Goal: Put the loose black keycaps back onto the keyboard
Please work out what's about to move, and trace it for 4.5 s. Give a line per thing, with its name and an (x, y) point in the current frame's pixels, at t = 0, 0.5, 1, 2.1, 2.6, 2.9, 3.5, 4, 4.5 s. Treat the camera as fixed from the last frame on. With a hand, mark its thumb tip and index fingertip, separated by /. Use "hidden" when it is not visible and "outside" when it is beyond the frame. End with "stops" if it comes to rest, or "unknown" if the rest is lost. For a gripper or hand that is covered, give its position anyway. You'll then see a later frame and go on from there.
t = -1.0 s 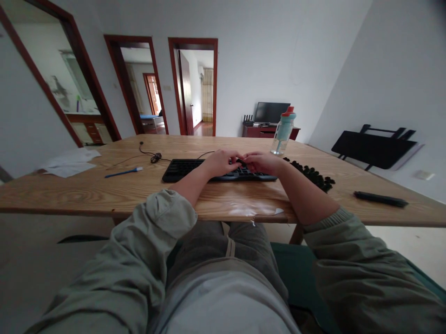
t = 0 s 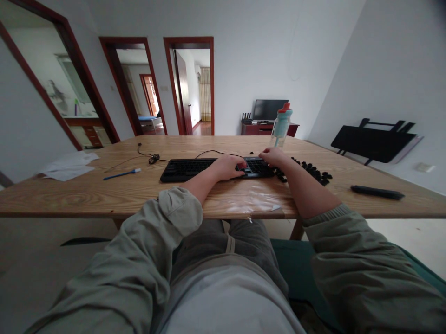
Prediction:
black keyboard: (218, 170) (218, 170) (204, 170) stops
right hand: (260, 156)/(262, 157) (261, 155)/(262, 156) (253, 161)/(250, 159) (249, 168)/(245, 167) (248, 171)/(247, 170) (248, 171)/(247, 170) (247, 172)/(246, 172) (248, 173)/(246, 173) (250, 166)/(247, 165)

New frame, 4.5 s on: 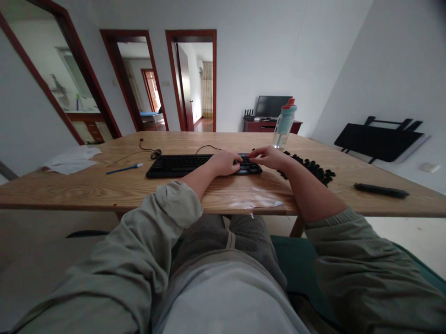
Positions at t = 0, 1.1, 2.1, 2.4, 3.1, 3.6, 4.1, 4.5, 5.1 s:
left hand: (239, 166)/(243, 164) (242, 171)/(245, 169) (252, 172)/(253, 164) (254, 174)/(252, 166) (235, 149)/(229, 149) (164, 146)/(161, 148) (167, 146)/(164, 151) stops
right hand: (251, 161)/(248, 160) (251, 170)/(248, 170) (255, 158)/(252, 158) (255, 158)/(252, 158) (246, 163)/(246, 165) (233, 164)/(240, 165) (234, 165)/(239, 167) (235, 166)/(238, 167) (235, 164)/(243, 163)

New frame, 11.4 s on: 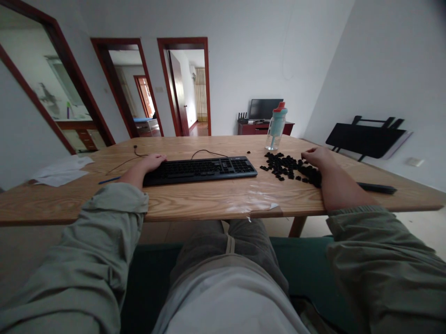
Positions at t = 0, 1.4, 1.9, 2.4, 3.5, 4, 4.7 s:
left hand: (165, 157)/(166, 162) (245, 158)/(245, 153) (247, 157)/(241, 156) (244, 162)/(243, 154) (246, 159)/(244, 154) (243, 156)/(244, 152) (238, 153)/(243, 151)

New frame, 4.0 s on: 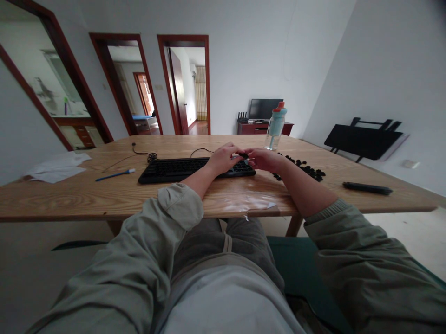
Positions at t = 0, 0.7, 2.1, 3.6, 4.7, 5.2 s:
left hand: (242, 158)/(243, 154) (237, 155)/(242, 152) (238, 161)/(238, 161) stops
right hand: (248, 157)/(242, 154) (244, 159)/(244, 153) (248, 166)/(246, 165) (250, 167)/(250, 167) (253, 167)/(253, 169) (252, 166)/(257, 170)

